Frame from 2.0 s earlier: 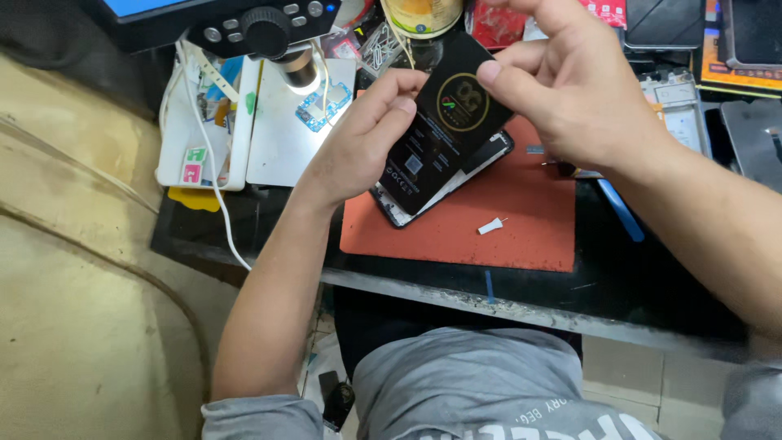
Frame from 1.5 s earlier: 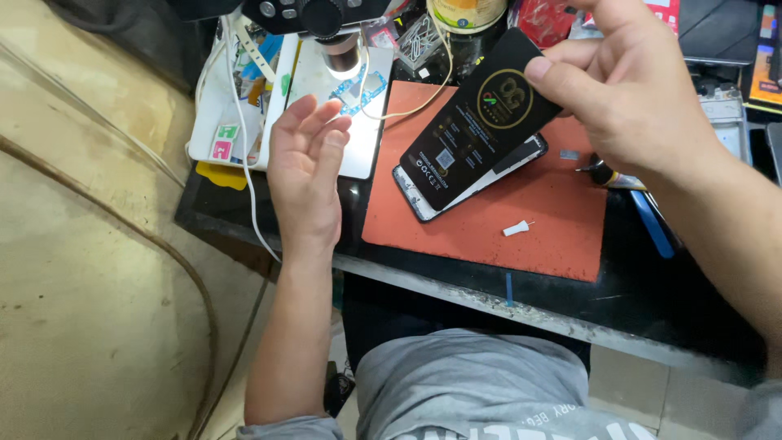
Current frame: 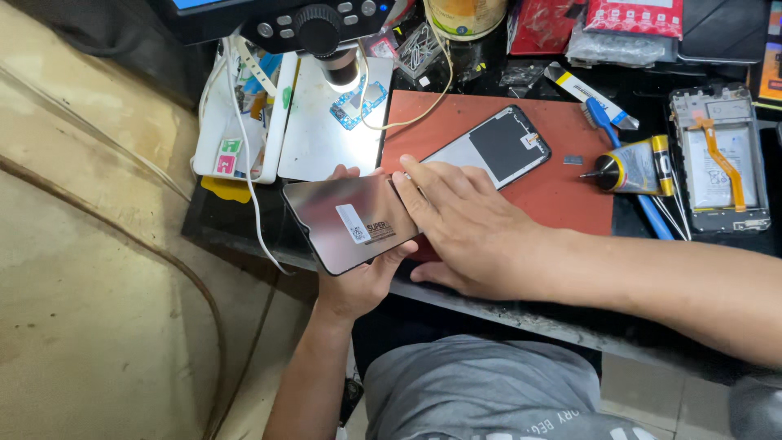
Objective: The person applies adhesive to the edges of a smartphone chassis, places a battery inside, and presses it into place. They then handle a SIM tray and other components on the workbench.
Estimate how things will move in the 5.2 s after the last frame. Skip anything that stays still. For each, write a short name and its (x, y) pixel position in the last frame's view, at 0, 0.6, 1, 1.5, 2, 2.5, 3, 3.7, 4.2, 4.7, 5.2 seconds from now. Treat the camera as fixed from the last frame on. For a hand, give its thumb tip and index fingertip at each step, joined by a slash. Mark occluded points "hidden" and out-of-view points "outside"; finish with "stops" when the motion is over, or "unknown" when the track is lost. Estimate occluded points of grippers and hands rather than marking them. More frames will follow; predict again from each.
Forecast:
phone screen with black and gold printed film: (354, 220) (356, 219) (358, 219) (440, 122) (481, 161) (467, 175) (463, 177) stops
left hand: (411, 243)/(369, 181) (409, 243)/(370, 182) (408, 244)/(371, 181) (454, 208)/(386, 115) (490, 198)/(445, 99) (369, 245)/(380, 233) (374, 249)/(391, 235) (376, 246)/(403, 213) stops
right hand: (417, 282)/(399, 180) (378, 425)/(340, 421) (433, 436)/(396, 420) (440, 245)/(412, 206) (531, 177)/(479, 129) (521, 192)/(463, 132) (516, 193)/(458, 133) stops

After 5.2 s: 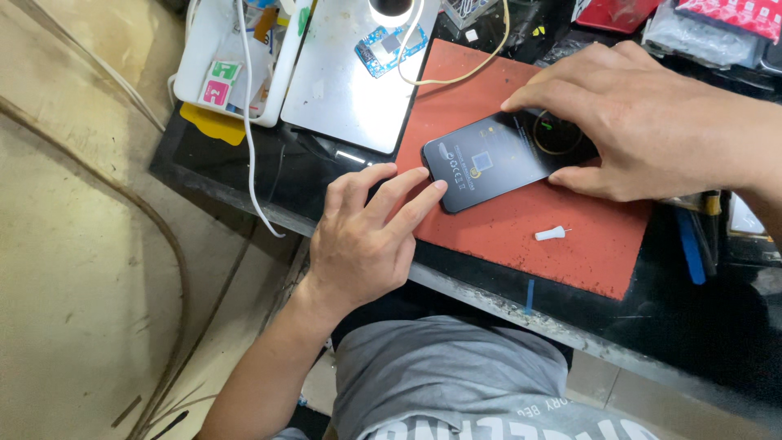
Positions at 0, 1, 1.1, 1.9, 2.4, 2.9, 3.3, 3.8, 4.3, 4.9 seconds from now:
phone screen with black and gold printed film: (508, 154) (506, 153) (507, 153) (505, 154) (505, 155) (515, 153) (523, 147) (527, 140) (523, 130) (505, 127)
left hand: (402, 220)/(443, 186) (405, 217)/(443, 189) (408, 221)/(444, 188) (405, 221)/(443, 188) (408, 217)/(448, 194) (408, 217)/(451, 194) (447, 204)/(473, 181) (475, 186)/(467, 186) (475, 196)/(473, 103) (504, 149)/(499, 89)
right hand: (564, 184)/(513, 105) (558, 183)/(508, 104) (559, 184)/(506, 105) (557, 186)/(505, 103) (557, 184)/(506, 104) (568, 183)/(526, 90) (614, 88)/(597, 78) (561, 100)/(582, 116) (555, 120)/(574, 66) unknown

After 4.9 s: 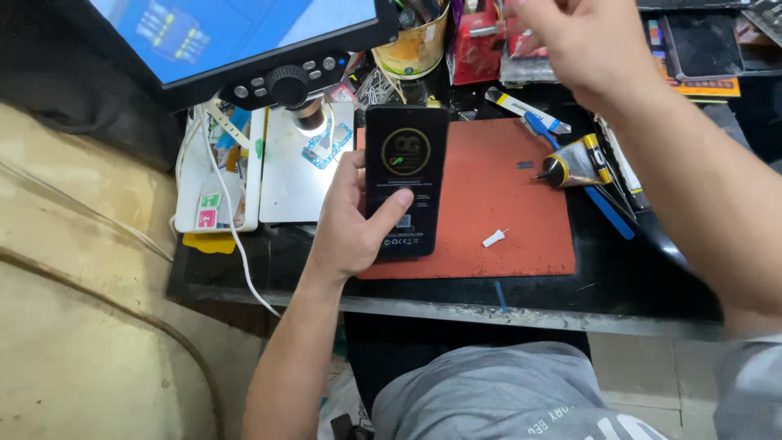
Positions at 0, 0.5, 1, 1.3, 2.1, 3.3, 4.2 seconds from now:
phone screen with black and gold printed film: (404, 180) (399, 177) (405, 185) (418, 167) (435, 136) (461, 163) (429, 141)
piece of clear tape: hidden hidden hidden (482, 41) (501, 119) hidden hidden
left hand: (408, 194)/(392, 157) (402, 191)/(384, 159) (411, 191)/(392, 162) (423, 175)/(403, 143) (441, 148)/(417, 118) (467, 172)/(447, 141) (432, 153)/(413, 103)

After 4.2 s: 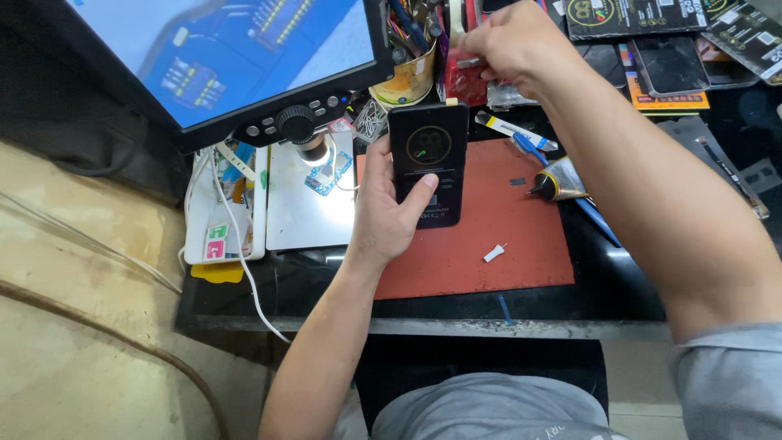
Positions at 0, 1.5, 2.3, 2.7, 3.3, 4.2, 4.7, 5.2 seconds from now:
phone screen with black and gold printed film: (428, 166) (432, 181) (445, 189) (443, 191) (432, 168) (425, 169) (448, 169) (453, 167)
piece of clear tape: hidden (403, 113) (411, 138) (416, 143) hidden hidden hidden hidden
piece of clear tape: hidden hidden hidden hidden hidden hidden (494, 75) (484, 92)
left hand: (431, 177)/(410, 133) (404, 147)/(410, 156) (417, 161)/(417, 166) (423, 170)/(412, 150) (432, 157)/(413, 126) (426, 158)/(401, 125) (456, 129)/(445, 117) (473, 122)/(451, 121)
right hand: (449, 46)/(464, 53) (449, 118)/(409, 125) (401, 123)/(424, 137) (427, 136)/(444, 147) (474, 41)/(479, 56) (488, 82)/(495, 91) (557, 79)/(492, 87) (538, 101)/(485, 106)

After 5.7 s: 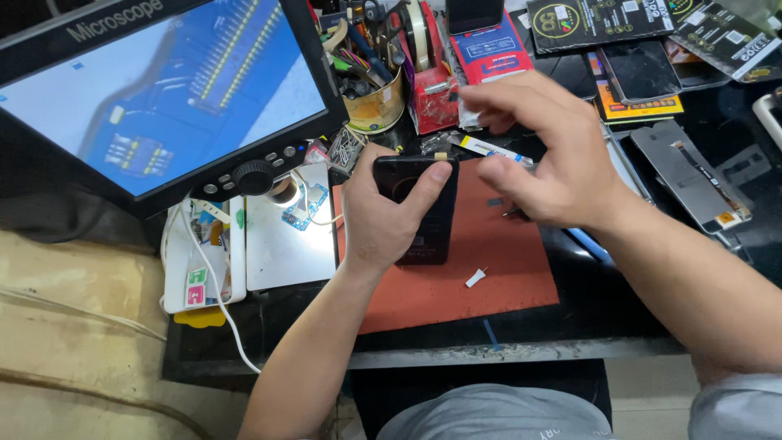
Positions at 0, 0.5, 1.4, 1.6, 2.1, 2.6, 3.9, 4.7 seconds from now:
phone screen with black and gold printed film: (424, 210) (432, 217) (397, 176) (396, 176) (410, 169) (423, 183) (409, 187) (400, 182)
left hand: (443, 167)/(407, 174) (460, 201)/(412, 190) (388, 162)/(370, 138) (385, 160)/(366, 139) (389, 155)/(369, 137) (421, 187)/(417, 160) (437, 188)/(407, 162) (409, 175)/(393, 143)
right hand: (475, 167)/(462, 98) (453, 181)/(461, 191) (424, 73)/(437, 88) (451, 98)/(458, 109) (447, 189)/(456, 117) (499, 173)/(504, 112) (462, 197)/(460, 184) (425, 74)/(442, 85)

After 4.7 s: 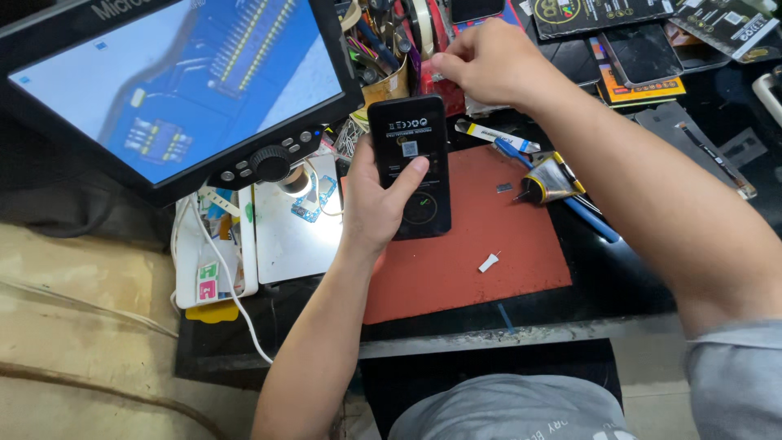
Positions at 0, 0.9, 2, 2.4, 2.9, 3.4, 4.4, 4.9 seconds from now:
phone screen with black and gold printed film: (412, 167) (415, 173) (426, 191) (437, 188) (438, 194) (420, 176) (411, 195) (410, 207)
left hand: (422, 159)/(404, 128) (395, 149)/(398, 132) (400, 157)/(403, 161) (420, 166)/(408, 163) (417, 173)/(401, 138) (393, 149)/(391, 128) (394, 148)/(388, 135) (397, 144)/(393, 149)
right hand: (432, 60)/(447, 72) (439, 72)/(433, 79) (399, 144)/(386, 112) (396, 134)/(415, 152) (415, 141)/(435, 155) (435, 62)/(454, 83) (455, 80)/(461, 86) (491, 92)/(425, 133)

